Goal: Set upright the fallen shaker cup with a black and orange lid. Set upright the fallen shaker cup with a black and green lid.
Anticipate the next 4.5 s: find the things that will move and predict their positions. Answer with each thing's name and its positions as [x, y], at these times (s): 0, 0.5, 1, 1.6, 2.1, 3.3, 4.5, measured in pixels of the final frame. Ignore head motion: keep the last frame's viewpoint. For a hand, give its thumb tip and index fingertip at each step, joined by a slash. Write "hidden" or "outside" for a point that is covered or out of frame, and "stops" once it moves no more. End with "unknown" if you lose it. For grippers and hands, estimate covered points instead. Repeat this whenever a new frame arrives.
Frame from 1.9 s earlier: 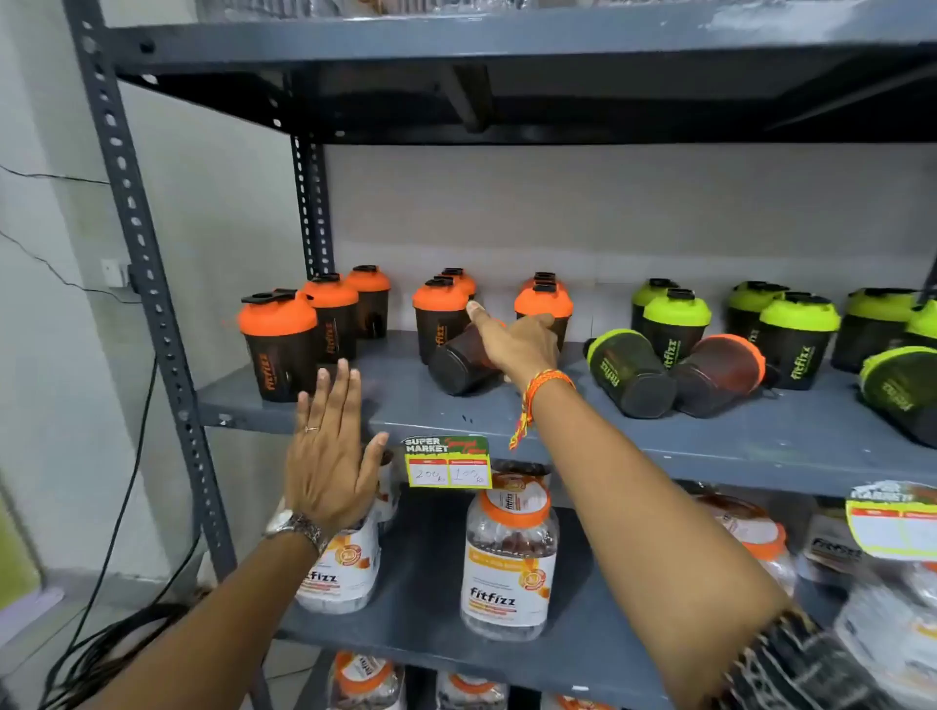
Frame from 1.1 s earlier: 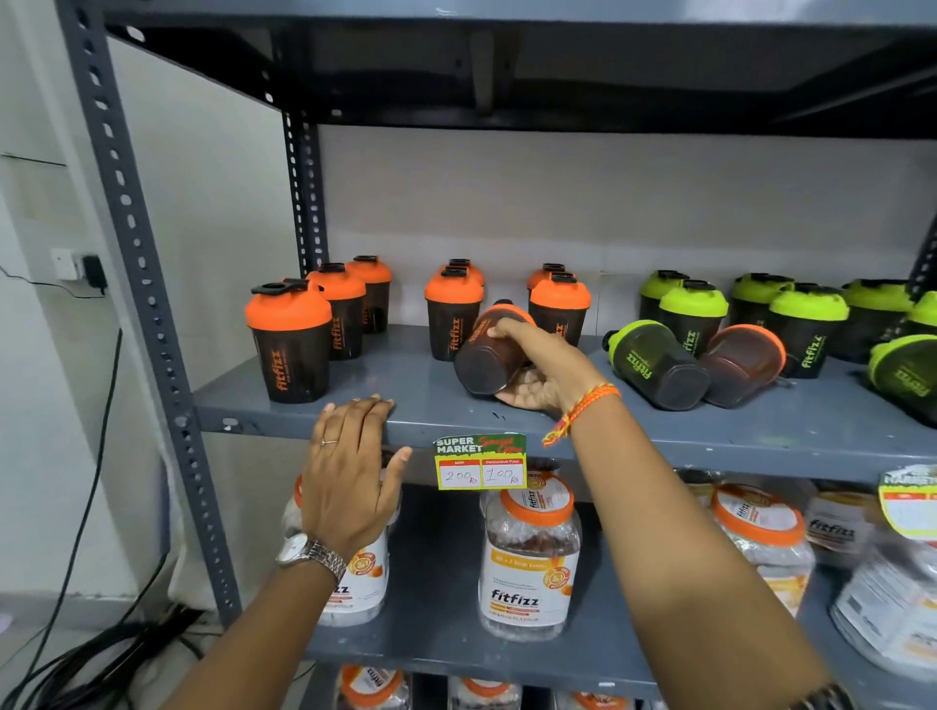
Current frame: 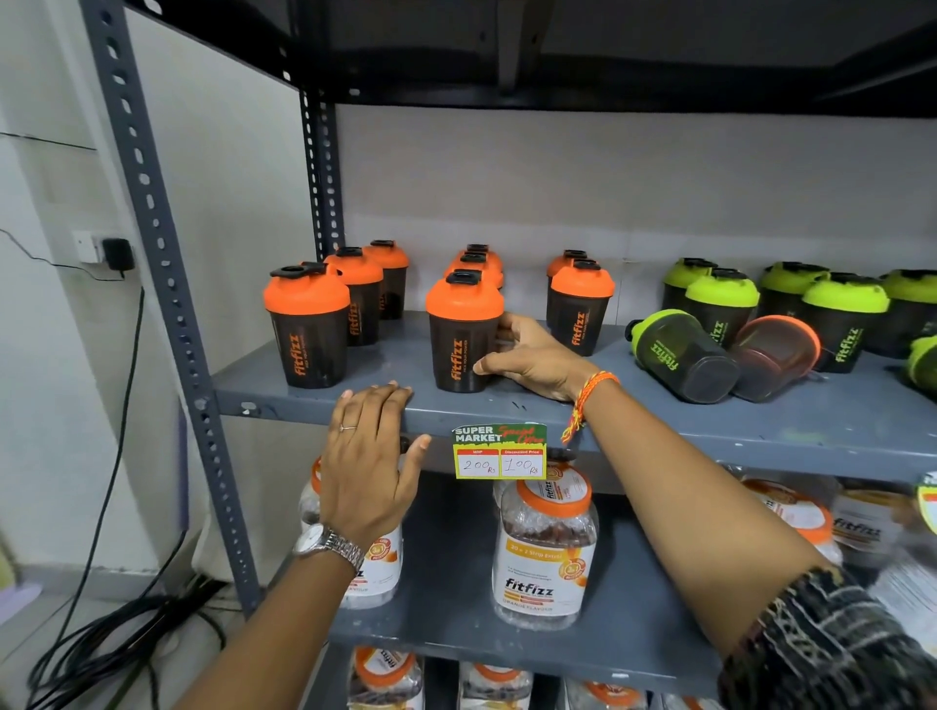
black shaker cup with green lid: [682, 356] [682, 356] [692, 354] [723, 349] [746, 346] [792, 343] [792, 343]
translucent black shaker cup with orange lid: [772, 356] [772, 356] [772, 356] [772, 356] [772, 356] [803, 361] [817, 205]
left hand: [422, 432]/[405, 398] [501, 426]/[488, 386] [657, 465]/[622, 418] [650, 462]/[620, 417] [652, 461]/[621, 417] [652, 460]/[620, 419] [656, 470]/[622, 417]
right hand: [475, 371]/[467, 330] [607, 312]/[612, 295] [672, 325]/[702, 340] [707, 330]/[716, 356] [743, 371]/[741, 348] [867, 311]/[885, 354] [843, 273]/[815, 237]

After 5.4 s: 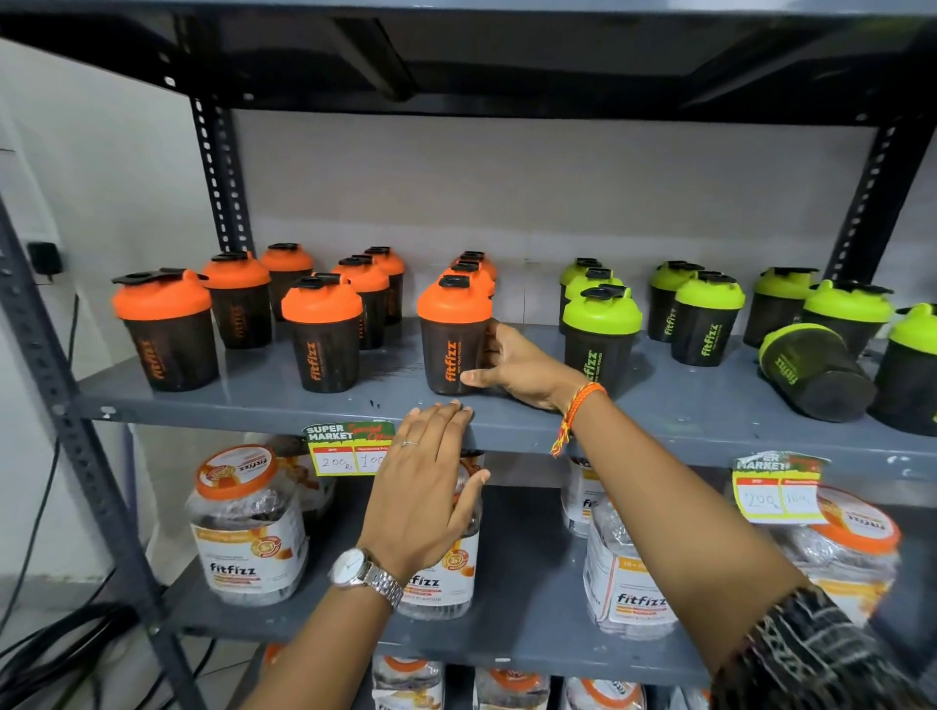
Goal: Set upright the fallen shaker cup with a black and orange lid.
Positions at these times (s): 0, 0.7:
right hand: [464, 387]/[462, 336] [502, 387]/[494, 330]

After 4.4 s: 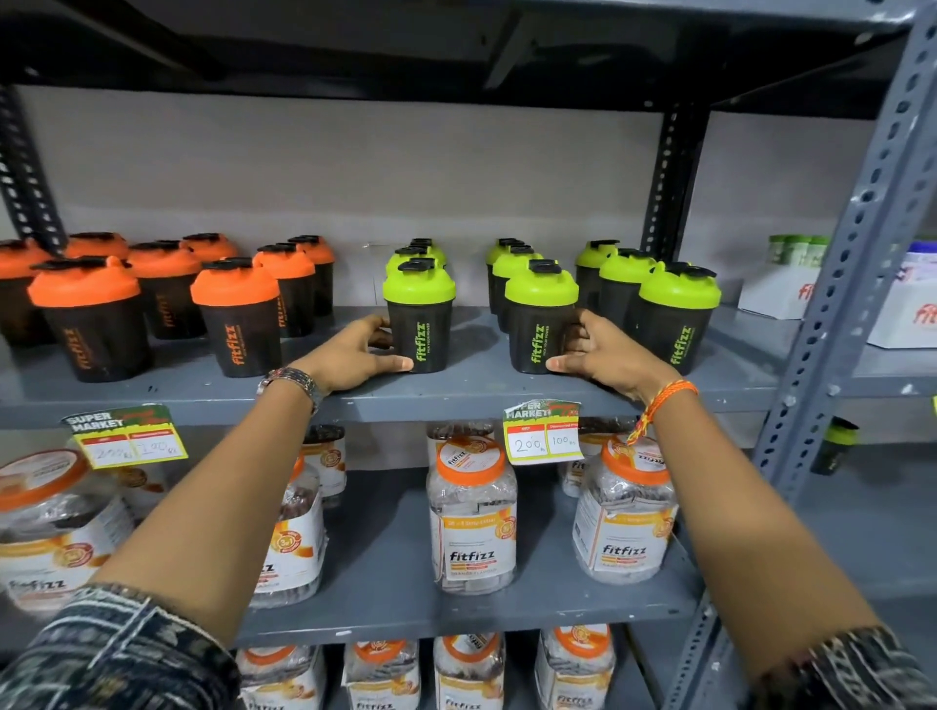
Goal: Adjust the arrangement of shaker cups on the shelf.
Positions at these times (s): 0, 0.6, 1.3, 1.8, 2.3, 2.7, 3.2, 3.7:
left hand: [408, 366]/[407, 331] [403, 369]/[408, 332] [335, 366]/[322, 298] [72, 354]/[17, 325] [87, 376]/[101, 308] [99, 369]/[99, 316] [93, 372]/[93, 317] [90, 374]/[87, 317]
right hand: [548, 369]/[551, 323] [554, 371]/[550, 330] [546, 364]/[596, 297] [262, 370]/[308, 308] [243, 365]/[259, 321] [257, 359]/[263, 322] [244, 362]/[262, 322] [243, 363]/[259, 322]

